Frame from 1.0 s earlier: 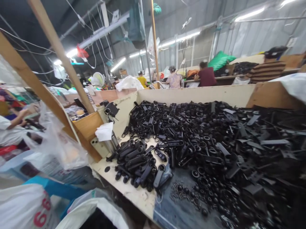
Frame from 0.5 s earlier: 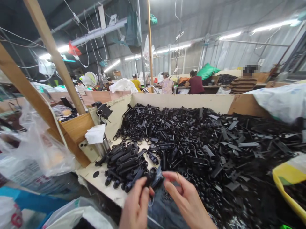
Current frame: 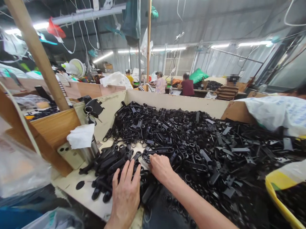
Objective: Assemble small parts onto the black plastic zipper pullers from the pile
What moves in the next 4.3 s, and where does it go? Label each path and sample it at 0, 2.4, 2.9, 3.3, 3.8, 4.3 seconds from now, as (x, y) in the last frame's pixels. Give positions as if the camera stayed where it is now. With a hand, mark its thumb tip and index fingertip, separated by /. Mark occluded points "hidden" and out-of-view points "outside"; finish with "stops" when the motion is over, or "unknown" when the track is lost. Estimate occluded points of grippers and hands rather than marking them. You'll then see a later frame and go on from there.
left hand: (133, 178)/(140, 165) outside outside outside outside outside
right hand: (146, 164)/(148, 159) outside outside unknown

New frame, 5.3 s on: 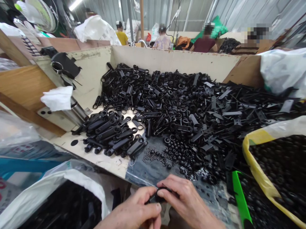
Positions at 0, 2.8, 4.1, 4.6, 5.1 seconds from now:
black plastic puller with ring end: (156, 197) hidden hidden (188, 206) hidden
thin metal pick tool: hidden (206, 187) (196, 184) (195, 171) (208, 186)
right hand: (158, 189)/(156, 191) (211, 192)/(202, 189) (201, 188)/(196, 191) (199, 172)/(194, 176) (202, 182)/(193, 182)

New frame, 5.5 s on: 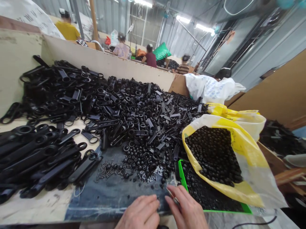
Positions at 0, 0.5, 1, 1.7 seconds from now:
thin metal pick tool: (170, 193) (147, 186) hidden hidden
left hand: (156, 212)/(158, 217) (131, 202)/(144, 198) (127, 210)/(136, 218) (125, 194)/(122, 206)
right hand: (169, 195)/(165, 190) (151, 183)/(146, 189) (157, 182)/(155, 188) (148, 195)/(145, 198)

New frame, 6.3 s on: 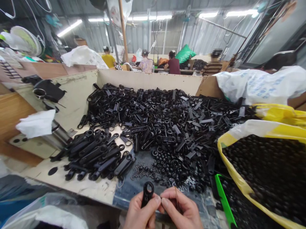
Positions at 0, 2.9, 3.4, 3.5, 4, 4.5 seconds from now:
black plastic puller with ring end: (147, 193) (150, 194) (145, 191) (144, 190) (139, 187) (143, 193)
thin metal pick tool: (177, 198) hidden hidden hidden hidden (147, 197)
left hand: (160, 194)/(158, 205) (156, 192)/(155, 195) unknown

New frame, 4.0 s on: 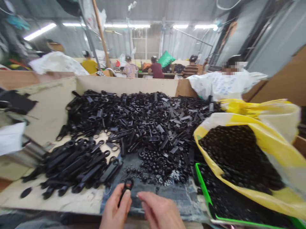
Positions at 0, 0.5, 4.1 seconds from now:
black plastic puller with ring end: (126, 190) (129, 195) (137, 182)
left hand: (129, 187)/(127, 185) (131, 195)/(136, 193) (139, 184)/(140, 178)

